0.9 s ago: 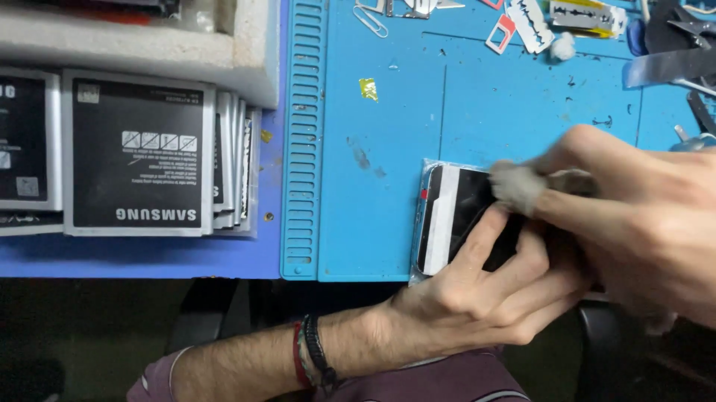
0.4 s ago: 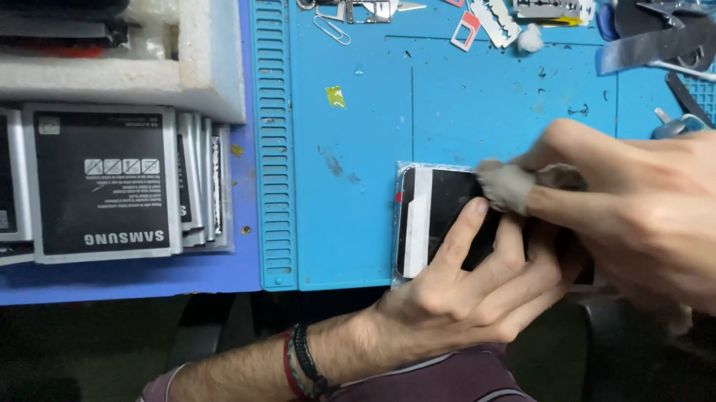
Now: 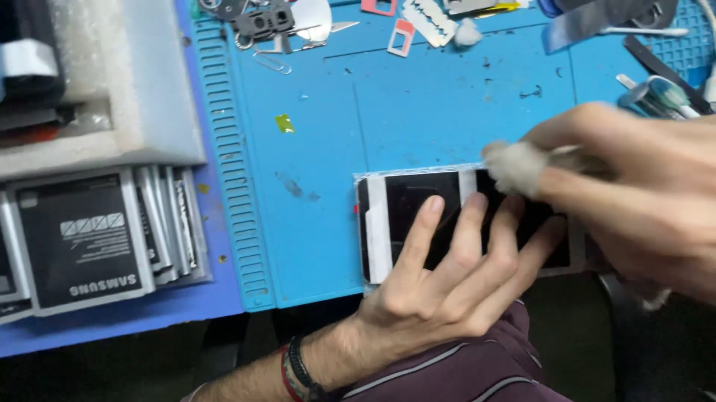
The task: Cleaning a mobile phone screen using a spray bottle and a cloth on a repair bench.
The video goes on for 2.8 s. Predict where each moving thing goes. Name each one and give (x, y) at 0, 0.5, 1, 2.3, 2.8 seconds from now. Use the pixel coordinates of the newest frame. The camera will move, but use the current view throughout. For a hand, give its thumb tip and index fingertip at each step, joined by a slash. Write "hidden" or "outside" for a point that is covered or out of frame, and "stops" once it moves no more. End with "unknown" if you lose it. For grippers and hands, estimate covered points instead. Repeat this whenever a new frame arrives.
white Samsung phone with taped screen: (472, 223) (464, 226) (422, 176) (452, 199) (441, 239)
beige cleaning cloth: (539, 171) (657, 206) (666, 203) (655, 191) (662, 191)
left hand: (527, 258)/(557, 218) (548, 264)/(526, 169) (506, 234)/(489, 113) (554, 196)/(490, 112) (442, 245)/(399, 162)
right hand: (525, 118)/(470, 111) (625, 196)/(625, 162) (634, 198)/(633, 166) (633, 190)/(631, 152) (639, 196)/(633, 150)

